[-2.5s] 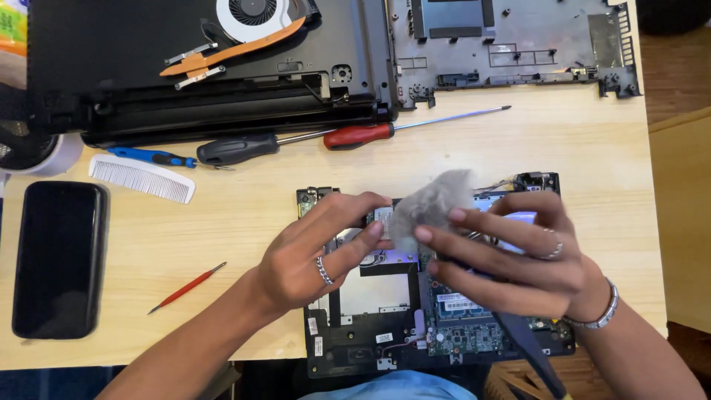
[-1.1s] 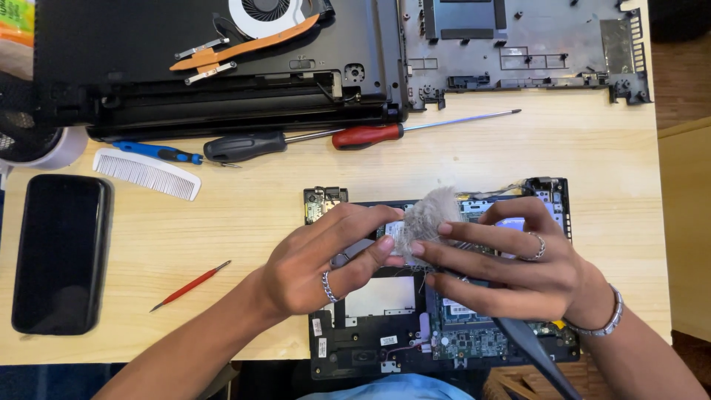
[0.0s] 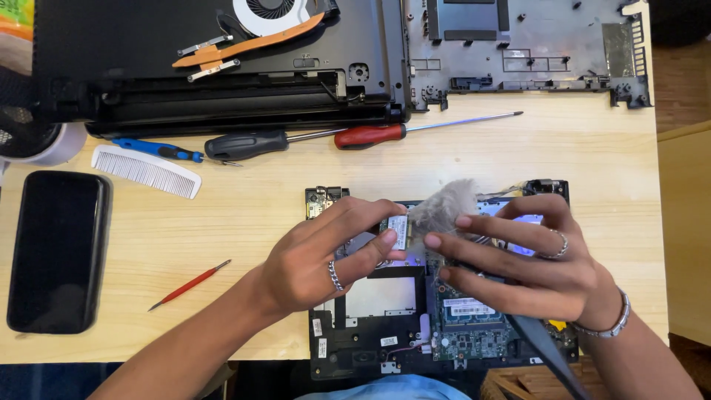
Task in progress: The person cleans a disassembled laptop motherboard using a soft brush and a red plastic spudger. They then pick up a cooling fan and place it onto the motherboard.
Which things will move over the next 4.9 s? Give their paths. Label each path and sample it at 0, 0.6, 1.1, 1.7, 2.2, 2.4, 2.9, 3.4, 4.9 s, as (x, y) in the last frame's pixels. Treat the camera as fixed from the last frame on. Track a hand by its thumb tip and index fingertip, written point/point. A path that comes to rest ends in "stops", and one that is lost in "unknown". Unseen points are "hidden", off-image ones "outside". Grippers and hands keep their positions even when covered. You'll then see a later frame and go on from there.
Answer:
paintbrush with grey bristles and black handle: (489, 276) (495, 274) (512, 299) (511, 247) (505, 304) (494, 254) (497, 300) (500, 253) (518, 275)
small wireless card with white label: (398, 232) (397, 225) (404, 231) (411, 237) (409, 227) (412, 231) (411, 227) (414, 239) (407, 230)
left hand: (389, 248)/(395, 236) (386, 237)/(399, 227) (389, 244)/(397, 232) (405, 251)/(397, 235) (402, 243)/(395, 235) (403, 241)/(409, 230) (396, 240)/(398, 239) (400, 245)/(415, 236) (400, 242)/(405, 227)
right hand: (446, 270)/(451, 270) (443, 264)/(446, 255) (463, 305)/(469, 276) (472, 228)/(469, 204) (453, 304)/(450, 275) (453, 239)/(457, 206) (455, 307)/(455, 275) (458, 236)/(462, 207) (465, 271)/(481, 240)

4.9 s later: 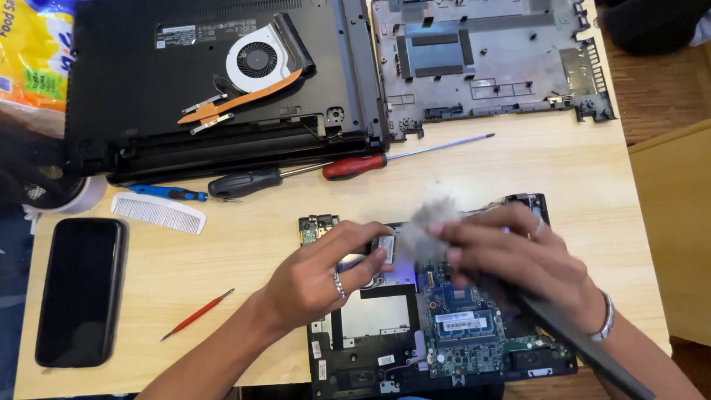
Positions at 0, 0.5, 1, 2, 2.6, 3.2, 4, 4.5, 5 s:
paintbrush with grey bristles and black handle: (489, 283) (463, 309) (473, 246) (469, 309) (471, 250) (501, 205) (496, 182) stops
small wireless card with white label: (386, 249) (386, 246) (386, 260) (383, 244) (380, 246) (385, 241) (410, 262) stops
left hand: (381, 261)/(383, 246) (375, 262)/(368, 262) (379, 269)/(388, 258) (377, 246)/(379, 247) (373, 243)/(375, 245) (373, 249)/(379, 238) (410, 278)/(404, 266) (410, 269)/(401, 261) (409, 274)/(409, 259)
right hand: (443, 283)/(452, 253) (419, 311)/(422, 287) (434, 236)/(433, 212) (430, 312)/(429, 291) (438, 237)/(444, 218) (466, 192)/(469, 174) (459, 179)/(458, 168) stops

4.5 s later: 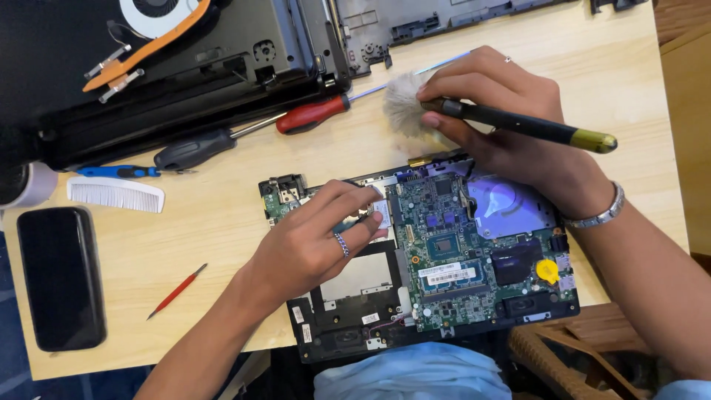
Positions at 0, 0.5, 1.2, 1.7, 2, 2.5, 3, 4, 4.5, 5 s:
left hand: (382, 227)/(371, 220) (383, 233)/(379, 217) (373, 229)/(370, 219) (378, 230)/(366, 218) (376, 230)/(367, 218) (375, 229)/(368, 216) (376, 226)/(369, 218) (364, 220)/(352, 222) (352, 222)/(369, 217) (354, 221)/(367, 216)

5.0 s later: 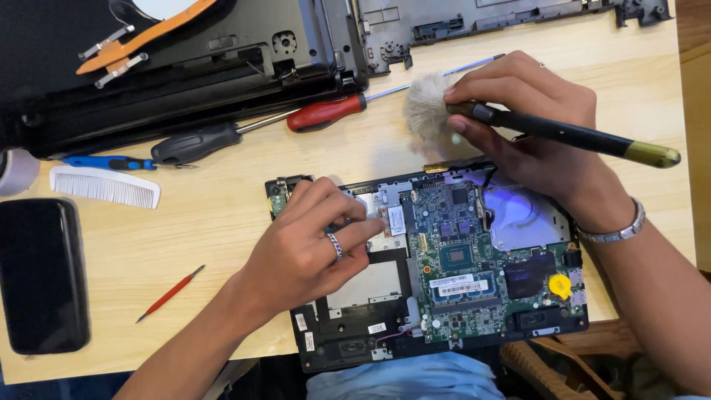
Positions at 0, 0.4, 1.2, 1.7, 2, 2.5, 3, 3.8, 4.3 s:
paintbrush with grey bristles and black handle: (500, 118) (500, 116) (452, 213) (501, 160) (481, 162) (490, 114) (543, 77) stops
left hand: (366, 227)/(381, 223) (377, 241)/(379, 223) (366, 230)/(364, 236) (356, 226)/(378, 225) (353, 222)/(378, 227) (369, 223)/(370, 230) (353, 224)/(377, 226) (350, 210)/(350, 200) (277, 167)/(294, 161)
right hand: (451, 118)/(451, 99) (452, 118)/(451, 99) (420, 216)/(412, 198) (447, 146)/(455, 130) (447, 146)/(449, 125) (509, 130)/(466, 119) (430, 207)/(407, 189) (407, 224)/(392, 210) (405, 227)/(395, 215)

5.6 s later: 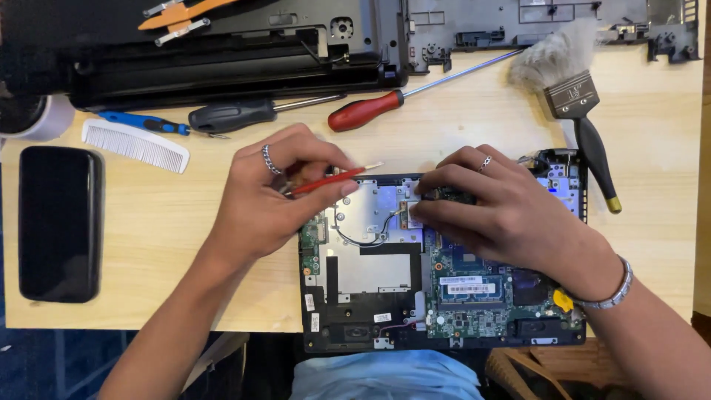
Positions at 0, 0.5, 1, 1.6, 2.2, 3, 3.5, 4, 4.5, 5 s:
thin red spudger: (331, 179) (322, 199) (352, 201) (371, 206) (375, 206) stops
left hand: (358, 183)/(353, 166) (348, 217)/(336, 196) (366, 210)/(370, 206) (372, 217)/(381, 209) (380, 217)/(391, 212) (374, 211)/(382, 210) (376, 210)/(384, 209) (376, 210)/(385, 206) stops
right hand: (421, 221)/(416, 210) (422, 220)/(414, 207) (422, 217)/(417, 206) (424, 216)/(419, 205) (424, 216)/(419, 205) (405, 227)/(416, 201) stops

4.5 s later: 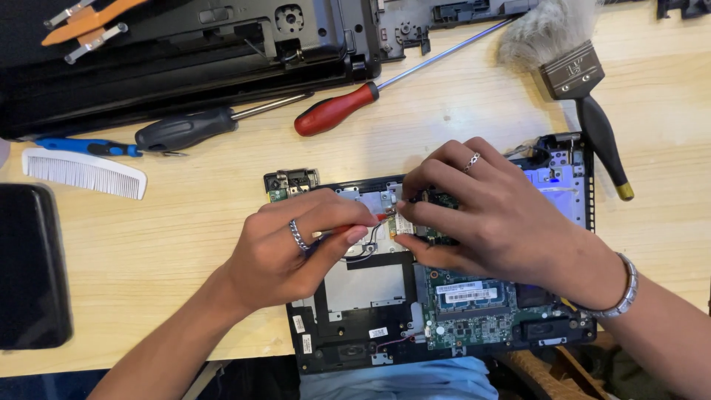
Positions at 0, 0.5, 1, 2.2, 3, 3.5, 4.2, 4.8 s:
left hand: (357, 231)/(370, 222) (357, 228)/(366, 219) (356, 228)/(369, 221) (351, 228)/(364, 220) (359, 232)/(373, 225) (383, 221)/(434, 214) (423, 252)/(437, 218) (403, 215)/(413, 221)
right hand: (392, 238)/(408, 213) (390, 239)/(410, 214) (393, 239)/(392, 203) (394, 244)/(395, 208) (395, 244)/(398, 204) (406, 240)/(404, 213) (391, 215)/(439, 226) (391, 233)/(411, 217)

